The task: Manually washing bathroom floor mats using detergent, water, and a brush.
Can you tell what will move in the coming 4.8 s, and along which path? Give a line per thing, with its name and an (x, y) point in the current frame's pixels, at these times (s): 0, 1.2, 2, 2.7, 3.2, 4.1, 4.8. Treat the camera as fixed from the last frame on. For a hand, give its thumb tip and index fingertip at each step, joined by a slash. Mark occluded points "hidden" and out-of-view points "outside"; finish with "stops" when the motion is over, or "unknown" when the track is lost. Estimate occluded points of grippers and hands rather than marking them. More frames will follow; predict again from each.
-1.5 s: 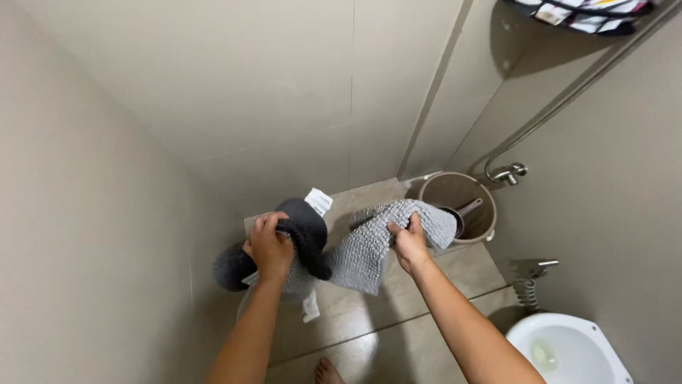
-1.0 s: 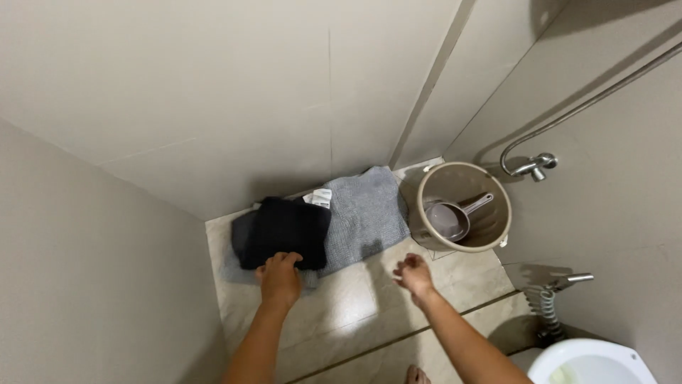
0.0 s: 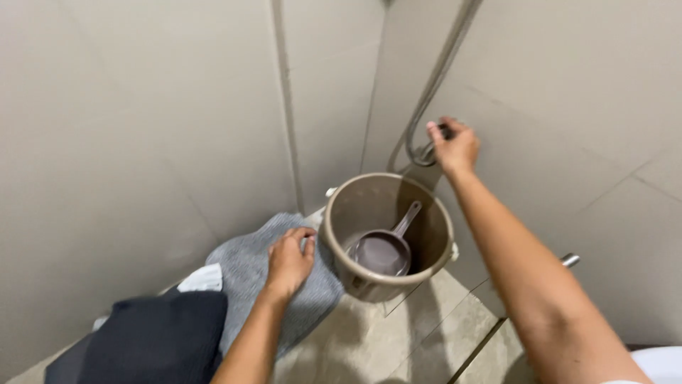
dark charcoal bath mat: (149, 341) (149, 341) (149, 341) (149, 341) (149, 341) (149, 341) outside
chrome bidet sprayer: (569, 260) (569, 260) (569, 260) (569, 260) (555, 258) (411, 316) (415, 314)
left hand: (311, 239)/(313, 233) (361, 240)/(363, 236) (400, 188)/(400, 189) (456, 128)/(442, 113) (394, 136)/(390, 139) outside/(240, 371) outside
right hand: (428, 125)/(445, 118) (386, 197)/(385, 207) (463, 250)/(458, 242) (496, 250)/(492, 242) (525, 262)/(540, 258) (443, 303)/(417, 305) (448, 293)/(420, 297)

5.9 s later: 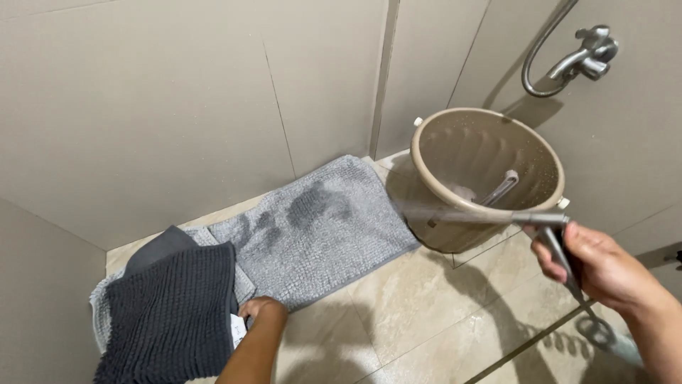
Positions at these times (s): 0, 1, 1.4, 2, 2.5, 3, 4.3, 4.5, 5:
dark charcoal bath mat: (170, 309) (168, 315) (179, 314) (208, 297) (337, 212) (339, 246) stops
light gray bath mat: (102, 309) (102, 309) (102, 309) (102, 309) (102, 309) (102, 309) (235, 256) (244, 258) (247, 247)
chrome bidet sprayer: (543, 223) (559, 217) (526, 200) (511, 181) (592, 175) (545, 187) (523, 193) (501, 203) (502, 204)
left hand: (271, 327)/(258, 315) (286, 212)/(282, 213) (257, 300)/(235, 284) (201, 215)/(200, 216) (313, 97)/(327, 122) (253, 257)/(251, 258) (318, 234)/(318, 209) (338, 252)/(340, 237) (287, 277)/(280, 266)
right hand: (572, 225)/(527, 228) (587, 217)/(540, 224) (554, 192)/(508, 208) (539, 179)/(493, 188) (619, 170)/(565, 181) (569, 181)/(532, 196) (553, 192)/(506, 200) (533, 197)/(492, 206) (530, 196)/(492, 209)

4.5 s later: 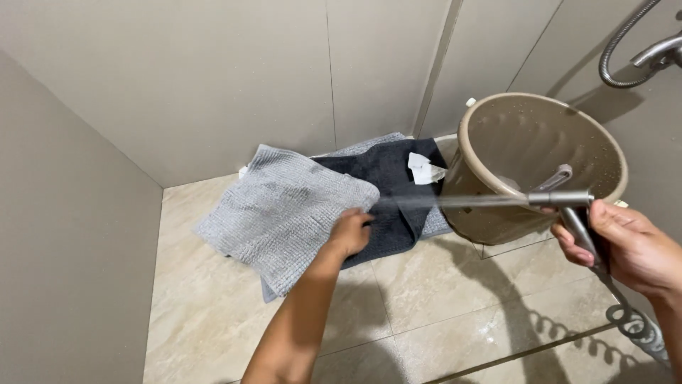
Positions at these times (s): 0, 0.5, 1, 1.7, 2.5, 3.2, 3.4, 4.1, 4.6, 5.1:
light gray bath mat: (282, 213) (285, 206) (313, 213) stops
chrome faucet handle: (675, 33) (675, 33) (675, 33) (675, 33) (675, 33) (675, 33) (675, 33) (675, 33) (665, 55) outside
chrome bidet sprayer: (563, 203) (563, 204) (571, 201) (610, 222) outside outside outside outside outside outside
left hand: (368, 230)/(372, 216) (315, 243)/(310, 231) (320, 223)/(321, 224) (330, 221)/(331, 214) (387, 197)/(391, 188) (434, 188)/(437, 183) (467, 179)/(470, 173) (648, 82)/(646, 55) outside (595, 97)/(594, 83)
right hand: (598, 205)/(548, 207) (595, 203)/(547, 210) (607, 201)/(554, 208) (644, 220)/(593, 229) outside outside outside outside (639, 182)/(638, 171) (577, 131)/(565, 126)

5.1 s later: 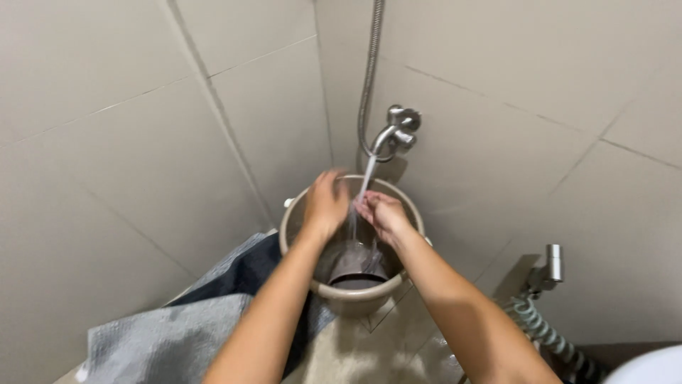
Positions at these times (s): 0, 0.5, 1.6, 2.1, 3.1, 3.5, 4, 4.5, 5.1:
tan plastic bucket: (352, 243) (368, 247) (358, 246) stops
mauve plastic water dipper: (357, 267) (359, 279) (333, 239) (294, 211) (67, 303) (226, 200) (352, 247) (364, 262) (364, 262)
left hand: (345, 185)/(343, 170) (305, 264)/(294, 245) (296, 250)/(291, 248) (249, 283)/(253, 278) (111, 343)/(121, 343) (134, 334)/(157, 359) (154, 323)/(159, 316) (233, 295)/(235, 282) (502, 358)/(512, 336)
right hand: (371, 194)/(363, 192) (385, 302)/(384, 282) (357, 259)/(354, 264) (326, 254)/(329, 225) (103, 358)/(66, 332) (242, 261)/(233, 233) (334, 267)/(346, 239) (364, 268)/(363, 256) outside/(643, 380)

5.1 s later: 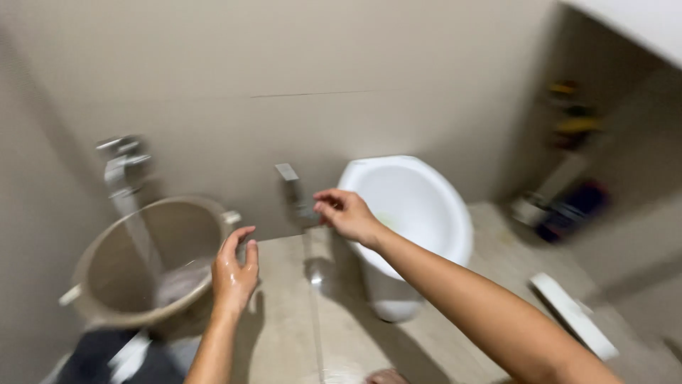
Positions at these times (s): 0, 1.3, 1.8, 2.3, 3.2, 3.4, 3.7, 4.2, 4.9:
dark maroon scrub brush: hidden (584, 110) (584, 110) (581, 131) (582, 151) (600, 165) (627, 167) (635, 166) (618, 172)
yellow and green sponge: (575, 128) (575, 128) (575, 128) (590, 114) (607, 113) (609, 114) (622, 110) (626, 113) (619, 114)
left hand: (255, 242)/(253, 228) (563, 137)/(564, 131) (561, 126)/(569, 118) (572, 127)/(590, 119) (588, 117)/(593, 118) (585, 130)/(597, 126) (593, 134)/(610, 106) (577, 145)/(588, 116) (546, 154)/(553, 135)
right hand: (318, 205)/(314, 199) (564, 160)/(558, 156) (564, 140)/(562, 127) (563, 151)/(559, 137) (572, 152)/(573, 153) (596, 167)/(597, 167) (621, 169)/(622, 168) (634, 171)/(636, 167) (619, 175)/(619, 170)

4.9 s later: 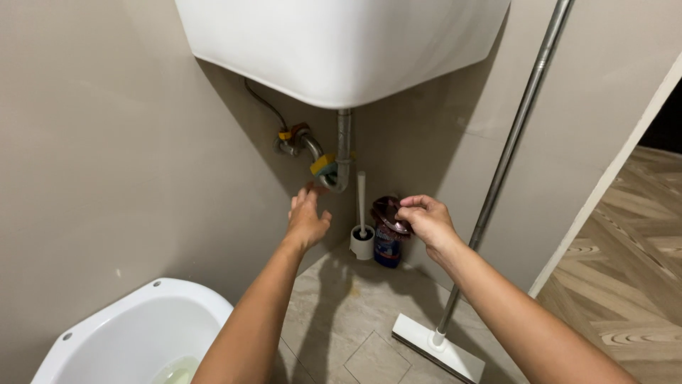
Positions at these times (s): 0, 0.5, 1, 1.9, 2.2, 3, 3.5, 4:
dark maroon scrub brush: (390, 215) (382, 216) (281, 232) outside outside hidden hidden hidden
left hand: (328, 216)/(325, 191) (326, 223)/(326, 202) (227, 168)/(226, 161) outside outside unknown
right hand: (400, 213)/(401, 205) (392, 216)/(392, 206) (297, 233)/(301, 218) outside outside unknown

